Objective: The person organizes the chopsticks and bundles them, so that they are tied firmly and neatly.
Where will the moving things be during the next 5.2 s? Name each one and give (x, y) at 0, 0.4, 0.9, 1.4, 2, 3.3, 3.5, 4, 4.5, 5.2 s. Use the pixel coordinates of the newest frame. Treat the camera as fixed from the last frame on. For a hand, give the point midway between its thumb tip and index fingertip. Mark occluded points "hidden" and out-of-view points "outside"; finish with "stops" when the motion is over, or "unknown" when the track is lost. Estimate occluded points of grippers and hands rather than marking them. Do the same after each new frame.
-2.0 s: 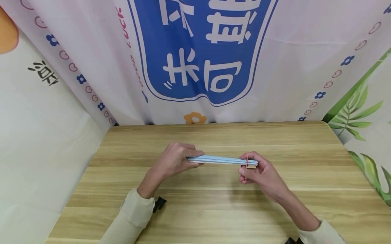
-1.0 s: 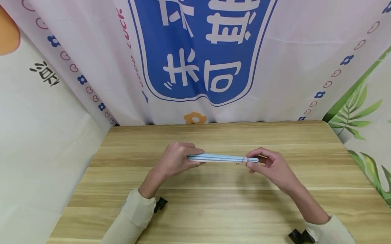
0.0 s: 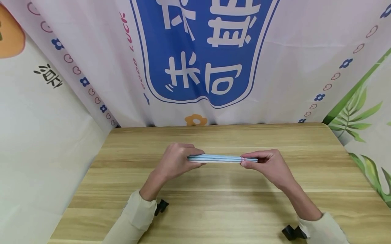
red rubber band: (242, 160) (241, 162) (240, 157) (239, 159) (237, 162) (235, 160) (234, 158) (234, 158) (232, 160) (230, 158)
right hand: (237, 160) (229, 162) (236, 159) (234, 160) (225, 163) (226, 160) (225, 159) (230, 158) (226, 161) (226, 160)

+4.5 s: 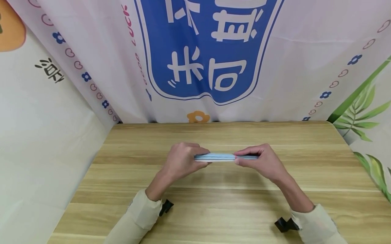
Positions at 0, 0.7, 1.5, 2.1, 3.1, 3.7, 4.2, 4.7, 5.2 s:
red rubber band: (235, 158) (233, 156) (232, 159) (232, 157) (229, 158) (227, 163) (227, 161) (226, 162) (225, 164)
right hand: (229, 159) (228, 158) (222, 159) (227, 158) (226, 160) (217, 162) (221, 162) (219, 163) (218, 163)

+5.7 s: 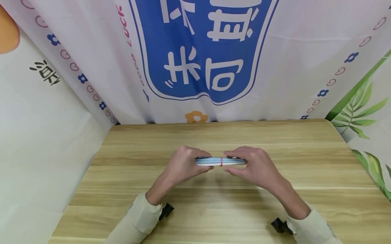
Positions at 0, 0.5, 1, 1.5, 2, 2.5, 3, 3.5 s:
left hand: (206, 163) (203, 161) (202, 164) (200, 163) (195, 162) stops
right hand: (219, 162) (228, 161) (235, 161) (238, 164) (242, 164) (242, 162) (240, 163) (239, 165)

